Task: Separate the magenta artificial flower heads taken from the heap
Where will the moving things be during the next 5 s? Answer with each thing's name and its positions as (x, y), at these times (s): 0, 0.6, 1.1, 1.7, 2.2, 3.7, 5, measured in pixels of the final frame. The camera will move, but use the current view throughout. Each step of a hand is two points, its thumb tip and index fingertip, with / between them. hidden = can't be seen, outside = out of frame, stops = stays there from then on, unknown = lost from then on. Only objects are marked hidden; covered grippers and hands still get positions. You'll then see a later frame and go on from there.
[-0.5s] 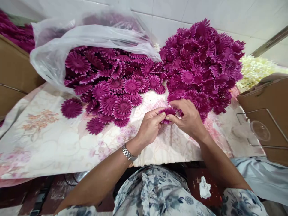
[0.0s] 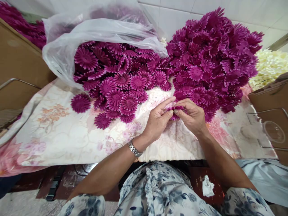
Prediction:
stack of magenta flower heads: (174, 112) (174, 111) (171, 111) (175, 111) (172, 111) (172, 114) (167, 108)
left hand: (176, 111)/(178, 100) (176, 107)/(174, 110) (175, 108)/(172, 109) (177, 110)/(177, 103) (174, 108)/(171, 113) (178, 108)/(171, 112) (167, 110)/(168, 103)
right hand: (175, 109)/(174, 109) (179, 112)/(185, 114) (205, 97)/(206, 91) (175, 109)/(175, 111) (172, 114)/(178, 114) (176, 112)/(178, 112) (187, 102)/(186, 105)

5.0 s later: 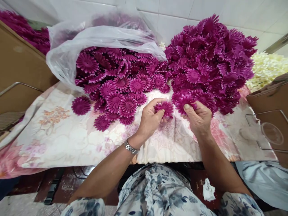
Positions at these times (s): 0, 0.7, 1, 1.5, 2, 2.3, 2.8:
stack of magenta flower heads: (165, 110) (170, 111) (161, 106) (168, 111) (172, 114) (169, 111) (213, 91)
magenta artificial flower head: (186, 104) (178, 115) (178, 113) (183, 107) (182, 109) (190, 111) (215, 115)
left hand: (165, 112)/(166, 105) (170, 109)/(166, 111) (162, 100)/(156, 106) (166, 108)/(165, 113) (171, 113)/(170, 118) (167, 108)/(167, 112) (211, 88)/(218, 84)
right hand: (185, 105)/(183, 107) (175, 114)/(178, 120) (180, 111)/(181, 116) (182, 107)/(179, 113) (180, 110)/(184, 118) (192, 109)/(197, 121) (218, 117)/(215, 118)

